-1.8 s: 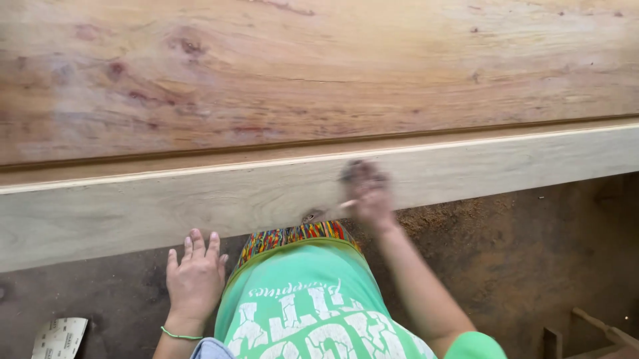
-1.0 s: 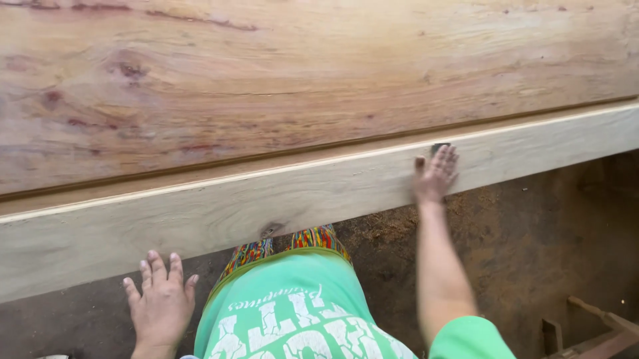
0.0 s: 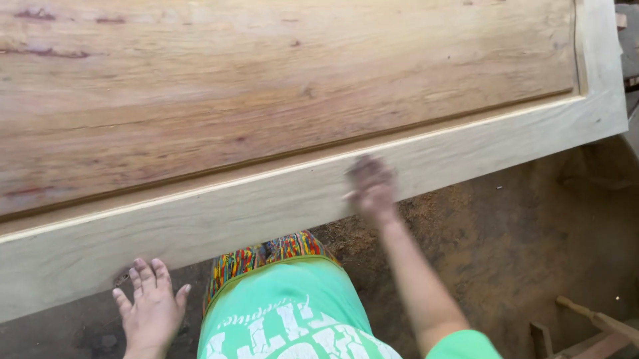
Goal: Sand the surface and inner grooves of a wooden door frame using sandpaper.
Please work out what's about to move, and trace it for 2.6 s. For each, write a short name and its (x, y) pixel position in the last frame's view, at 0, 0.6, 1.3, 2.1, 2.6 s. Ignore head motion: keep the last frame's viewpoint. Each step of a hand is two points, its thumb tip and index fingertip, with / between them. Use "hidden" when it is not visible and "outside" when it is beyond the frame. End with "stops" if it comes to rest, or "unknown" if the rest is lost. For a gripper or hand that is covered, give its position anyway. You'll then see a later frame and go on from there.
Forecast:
folded dark gray sandpaper: (362, 168) (378, 191) (510, 149) (464, 156) (583, 122)
left hand: (185, 288)/(154, 264) (195, 284)/(162, 262) (306, 257)/(271, 227) (312, 249)/(265, 234) (294, 255)/(266, 282)
right hand: (359, 167)/(366, 150) (359, 201)/(371, 180) (483, 159)/(503, 142) (455, 166)/(469, 144) (564, 132)/(573, 117)

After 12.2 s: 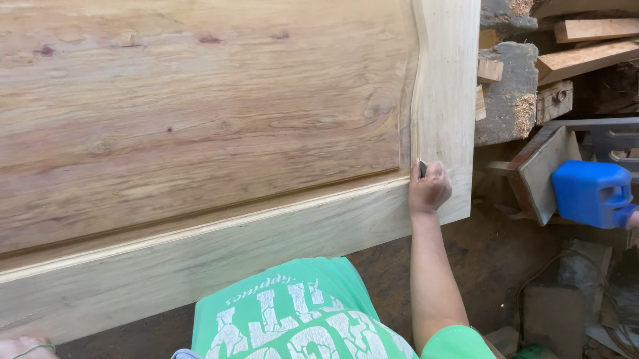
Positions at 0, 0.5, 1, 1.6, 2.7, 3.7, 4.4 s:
folded dark gray sandpaper: (422, 169) (431, 119) (414, 147) (411, 147) (414, 134) (416, 123) (410, 98)
right hand: (417, 160)/(424, 171) (415, 112)/(431, 119) (405, 146)/(422, 139) (405, 148)/(420, 136) (410, 136)/(425, 123) (414, 132)/(419, 126) (408, 109)/(413, 106)

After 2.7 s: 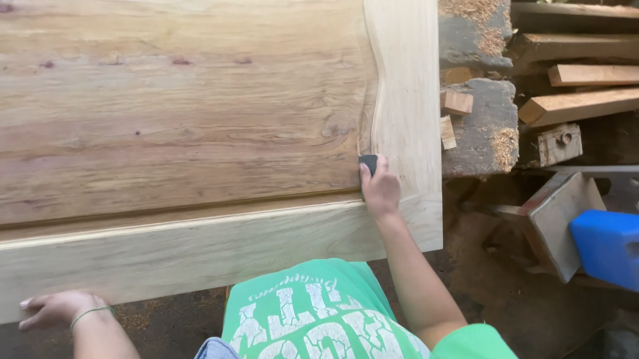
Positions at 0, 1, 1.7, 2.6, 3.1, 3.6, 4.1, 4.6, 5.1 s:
folded dark gray sandpaper: (368, 165) (371, 154) (366, 131) (368, 126) (372, 157) (371, 171) (367, 151) (371, 113) (373, 120)
left hand: (22, 310)/(22, 317) (29, 312)/(25, 325) (22, 311)/(21, 321) (23, 307)/(20, 315) (20, 317)/(18, 330) (25, 315)/(23, 331) (20, 314)/(23, 323) (18, 313)/(18, 330) (5, 317)/(4, 329)
right hand: (364, 166)/(380, 155) (370, 163)/(375, 157) (363, 141)/(369, 138) (366, 138)/(372, 137) (369, 165)/(376, 161) (369, 180)/(376, 177) (365, 159)/(370, 157) (368, 124)/(374, 123) (367, 127)/(376, 126)

